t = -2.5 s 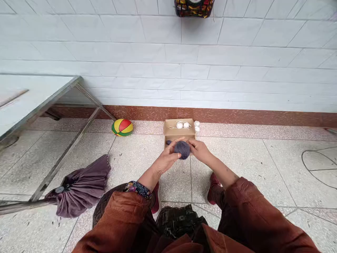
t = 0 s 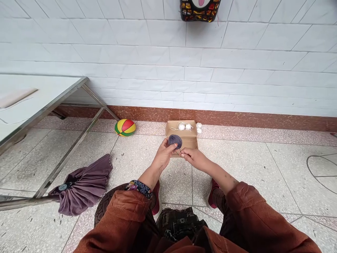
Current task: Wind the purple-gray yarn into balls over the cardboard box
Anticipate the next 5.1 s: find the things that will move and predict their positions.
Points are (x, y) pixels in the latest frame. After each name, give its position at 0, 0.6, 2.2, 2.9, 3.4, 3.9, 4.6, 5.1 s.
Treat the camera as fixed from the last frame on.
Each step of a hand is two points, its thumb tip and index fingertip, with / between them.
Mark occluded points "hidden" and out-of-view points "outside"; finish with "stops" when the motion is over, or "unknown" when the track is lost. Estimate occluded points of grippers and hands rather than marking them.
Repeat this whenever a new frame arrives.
large purple-gray yarn ball: (175, 142) (190, 157) (179, 149) (175, 145) (185, 154) (168, 140) (182, 149) (179, 149)
left hand: (178, 144)/(174, 139) (190, 165)/(191, 143) (184, 153)/(181, 143) (179, 148)/(176, 137) (184, 161)/(187, 141) (172, 142)/(169, 134) (183, 155)/(186, 140) (184, 155)/(183, 141)
right hand: (182, 155)/(180, 158) (191, 140)/(192, 144) (185, 153)/(184, 156) (180, 160)/(182, 163) (188, 144)/(189, 149) (179, 165)/(179, 167) (188, 147)/(187, 150) (185, 153)/(184, 157)

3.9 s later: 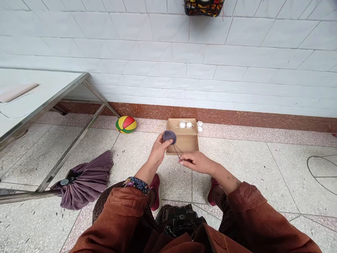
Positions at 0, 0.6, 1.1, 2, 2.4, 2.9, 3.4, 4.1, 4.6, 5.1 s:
large purple-gray yarn ball: (169, 138) (183, 147) (180, 147) (182, 148) (182, 149) (178, 140) (177, 127) (175, 126) (183, 130) (184, 125)
left hand: (173, 139)/(170, 132) (184, 152)/(187, 138) (185, 153)/(184, 139) unknown
right hand: (180, 162)/(180, 164) (189, 144)/(188, 148) (186, 151)/(185, 155) (180, 153)/(178, 156) (185, 138)/(185, 141) (187, 139)/(182, 139) (181, 148)/(179, 150) (182, 130)/(182, 135) (190, 130)/(188, 134) (191, 133)/(189, 136)

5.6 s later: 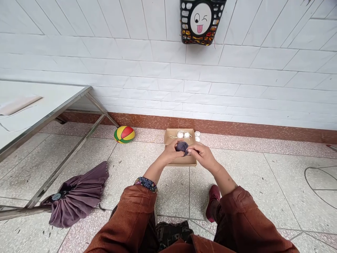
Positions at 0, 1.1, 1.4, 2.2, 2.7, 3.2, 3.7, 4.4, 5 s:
large purple-gray yarn ball: (182, 148) (185, 154) (180, 144) (175, 142) (173, 140) (180, 151) (174, 143) (182, 154) (179, 146)
left hand: (185, 154)/(185, 141) (185, 158)/(188, 143) (178, 145)/(182, 138) unknown
right hand: (188, 150)/(186, 152) (191, 145)/(190, 148) (187, 149)/(185, 152) (190, 144)/(190, 147) (182, 154)/(182, 158) (186, 150)/(184, 153) (186, 148)/(184, 151) (187, 148)/(186, 149) (185, 151)/(183, 152)

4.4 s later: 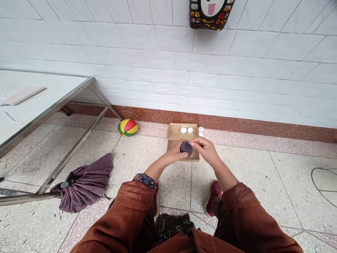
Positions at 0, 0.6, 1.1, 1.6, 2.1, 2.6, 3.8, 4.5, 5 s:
large purple-gray yarn ball: (186, 149) (183, 141) (180, 141) (188, 148) (174, 135) (187, 150) (190, 154) (179, 140) (190, 155)
left hand: (189, 154)/(189, 142) (184, 145)/(186, 134) (185, 145)/(182, 135) (185, 152)/(192, 138) (177, 137)/(175, 129) (188, 157)/(188, 136) (189, 163)/(193, 139) (182, 143)/(180, 135) (189, 163)/(193, 140)
right hand: (191, 143)/(190, 145) (189, 146)/(187, 148) (189, 148)/(189, 152) (193, 140)/(193, 145) (182, 152)/(182, 156) (195, 140)/(193, 143) unknown

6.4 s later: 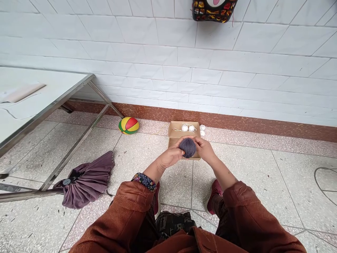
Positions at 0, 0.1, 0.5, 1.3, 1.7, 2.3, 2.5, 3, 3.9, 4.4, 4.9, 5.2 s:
large purple-gray yarn ball: (187, 148) (187, 146) (184, 140) (193, 152) (178, 137) (190, 150) (186, 145) (177, 139) (180, 139) (182, 141) (185, 143) (180, 137)
left hand: (185, 154)/(193, 138) (183, 150)/(191, 137) (183, 142)/(185, 135) (193, 159)/(194, 137) (183, 140)/(180, 133) (192, 155)/(194, 146) (186, 149)/(190, 139) (182, 144)/(179, 132) (183, 143)/(182, 136) unknown
right hand: (191, 141)/(191, 146) (191, 142)/(190, 145) (190, 143)/(188, 146) (196, 136)/(196, 140) (185, 148)/(185, 151) (194, 138)/(194, 141) (192, 139)/(191, 142) (187, 148)/(187, 151) (185, 146)/(186, 150) (193, 139)/(192, 142) (190, 142)/(188, 144) (185, 147)/(185, 150)

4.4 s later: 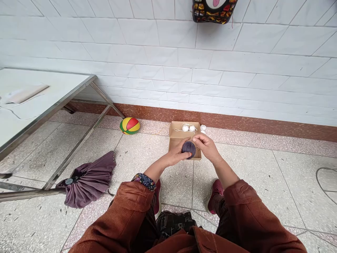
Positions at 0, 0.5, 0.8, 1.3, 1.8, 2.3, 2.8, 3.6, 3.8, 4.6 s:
large purple-gray yarn ball: (183, 141) (185, 143) (180, 137) (188, 147) (182, 140) (178, 139) (188, 148) (181, 140) (177, 138) (189, 148)
right hand: (193, 139)/(192, 142) (190, 141)/(189, 144) (185, 147)/(185, 150) (194, 137)/(194, 141) (188, 144)/(186, 146) (187, 149)/(187, 152) (193, 138)/(193, 141) (189, 153)/(190, 156) (186, 161)/(187, 164) (193, 139)/(193, 142)

